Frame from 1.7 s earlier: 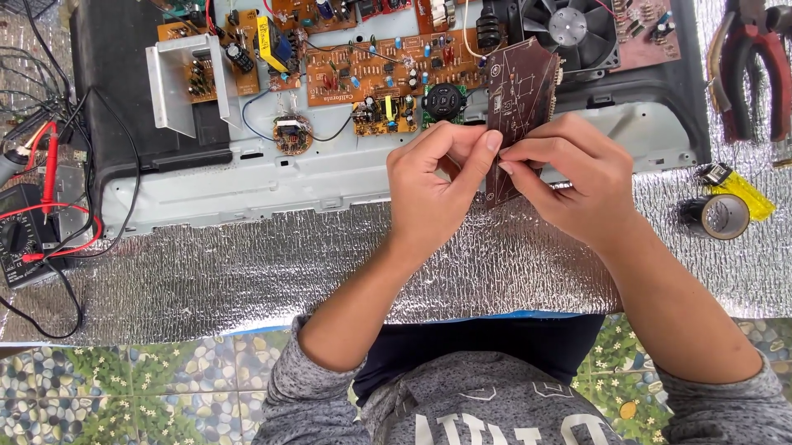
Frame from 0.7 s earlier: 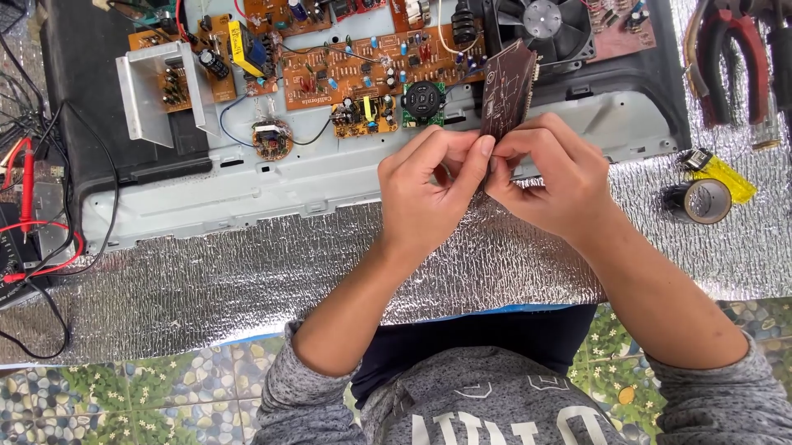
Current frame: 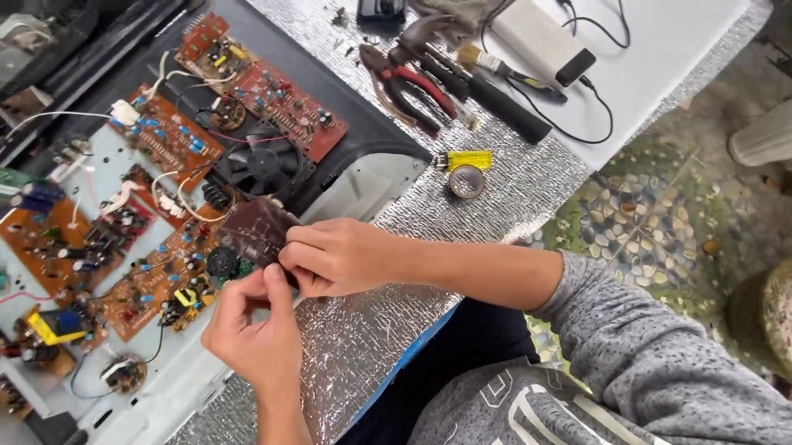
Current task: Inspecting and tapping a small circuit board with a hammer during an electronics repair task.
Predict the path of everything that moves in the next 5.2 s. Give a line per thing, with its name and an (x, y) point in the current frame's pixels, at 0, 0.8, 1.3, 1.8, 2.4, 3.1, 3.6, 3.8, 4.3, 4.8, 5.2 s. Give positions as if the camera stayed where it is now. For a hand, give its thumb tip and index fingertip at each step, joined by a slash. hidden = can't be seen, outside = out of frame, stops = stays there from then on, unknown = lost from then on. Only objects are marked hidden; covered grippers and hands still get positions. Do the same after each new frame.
small brown and green circuit board: (266, 241) (326, 209) (338, 206) (333, 206) (337, 209) stops
left hand: (269, 268)/(274, 280) (322, 233)/(326, 250) (328, 230)/(330, 237) (322, 231)/(323, 238) (320, 233)/(327, 239) (316, 235)/(323, 241) (316, 235)/(322, 241) (315, 236)/(322, 242) (314, 236)/(318, 244) (317, 237)/(321, 245) (322, 236)/(327, 242)
right hand: (293, 266)/(299, 268) (344, 233)/(341, 239) (352, 228)/(357, 239) (355, 225)/(358, 237) (360, 224)/(357, 232) (353, 224)/(356, 239) (353, 224)/(355, 239) (356, 226)/(356, 238) (348, 223)/(354, 240) stops

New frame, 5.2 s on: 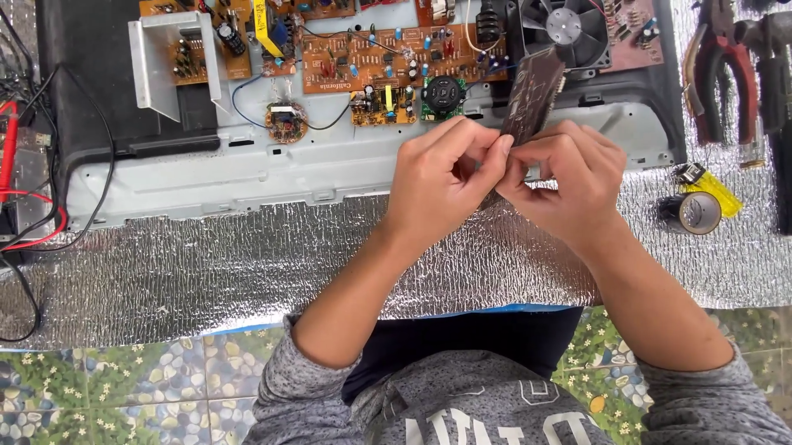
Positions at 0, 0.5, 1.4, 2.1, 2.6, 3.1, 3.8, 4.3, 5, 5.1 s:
left hand: (504, 137)/(502, 147) (508, 135)/(506, 145) (504, 137)/(500, 151) (511, 143)/(507, 156) (499, 127)/(488, 155) (503, 132)/(506, 137) (502, 127)/(503, 137) (513, 139)/(512, 149) (513, 141)/(509, 149) (510, 141)/(505, 149)
right hand: (519, 137)/(519, 161) (514, 141)/(513, 168) (514, 141)/(516, 161) (517, 134)/(515, 164) (574, 126)/(577, 134) (523, 142)/(524, 125) (514, 142)/(514, 150) (527, 142)/(526, 150) (527, 148)/(521, 160) (531, 140)/(523, 150)

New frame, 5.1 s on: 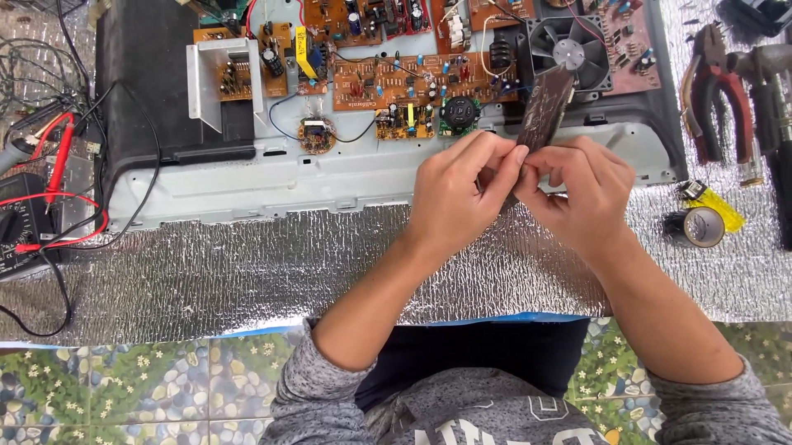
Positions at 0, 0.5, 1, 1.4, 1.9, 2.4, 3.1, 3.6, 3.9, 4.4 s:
right hand: (538, 154)/(532, 162) (533, 157)/(526, 169) (529, 160)/(521, 172) (531, 160)/(522, 173) (532, 164)/(532, 170) (522, 173)/(522, 178) (528, 162)/(527, 168) (531, 161)/(526, 168) (525, 162)/(522, 171) (534, 154)/(532, 164)

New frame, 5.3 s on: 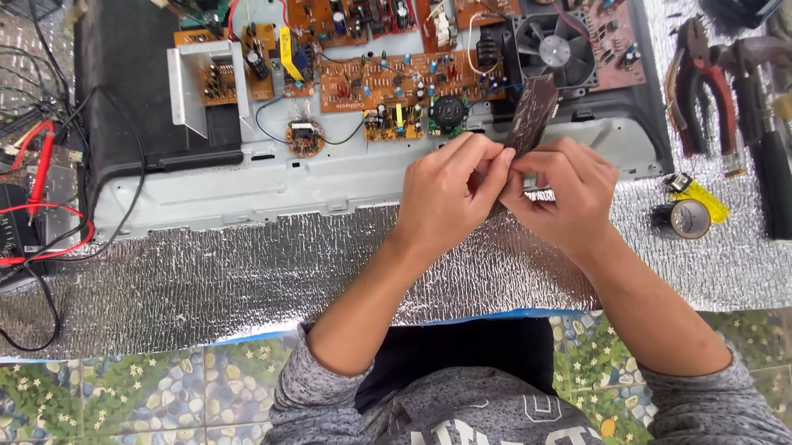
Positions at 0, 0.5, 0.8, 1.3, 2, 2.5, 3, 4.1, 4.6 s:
left hand: (509, 153)/(503, 163) (507, 155)/(501, 165) (512, 153)/(508, 163) (514, 160)/(507, 172) (513, 150)/(512, 153) stops
right hand: (517, 157)/(516, 170) (517, 155)/(515, 180) (520, 152)/(517, 174) (533, 155)/(532, 167) (556, 164)/(551, 169) (522, 159)/(523, 158) (527, 157)/(525, 159) (526, 162)/(524, 168) (526, 162)/(526, 168)

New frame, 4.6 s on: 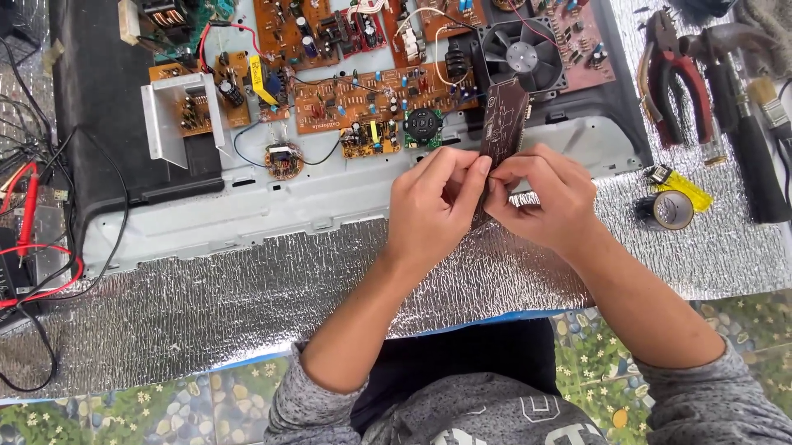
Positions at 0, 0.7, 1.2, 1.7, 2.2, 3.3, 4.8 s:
right hand: (497, 171)/(497, 177) (498, 170)/(498, 180) (502, 157)/(502, 181) (502, 159)/(501, 179) (500, 170)/(493, 177) (502, 167)/(499, 177) (516, 169)/(513, 179)

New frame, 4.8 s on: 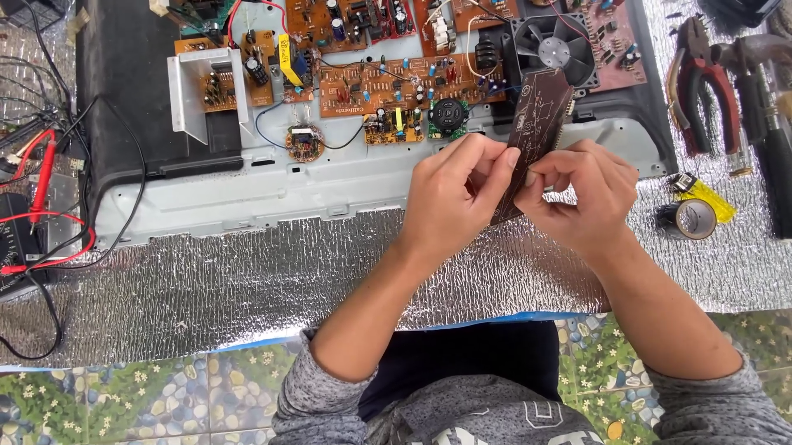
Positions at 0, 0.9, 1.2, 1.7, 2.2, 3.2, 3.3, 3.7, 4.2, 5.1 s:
small brown and green circuit board: (532, 138) (534, 138) (536, 141) (535, 137) (532, 116) (574, 119) (581, 122) (596, 154) (619, 190) (619, 192)
left hand: (511, 150)/(509, 163) (513, 153)/(510, 163) (519, 155)/(513, 164) (516, 152)/(515, 164) (511, 159)/(515, 148) (546, 198)/(545, 158) (551, 197)/(538, 155) (545, 183)/(535, 169) (555, 204)/(554, 182) (546, 195)/(553, 187)
right hand: (541, 165)/(537, 175) (527, 163)/(529, 176) (528, 165)/(530, 178) (528, 161)/(527, 176) (494, 180)/(529, 99) (538, 203)/(545, 115) (523, 191)/(577, 111) (523, 198)/(586, 126) (592, 168)/(594, 148) (578, 190)/(590, 155)

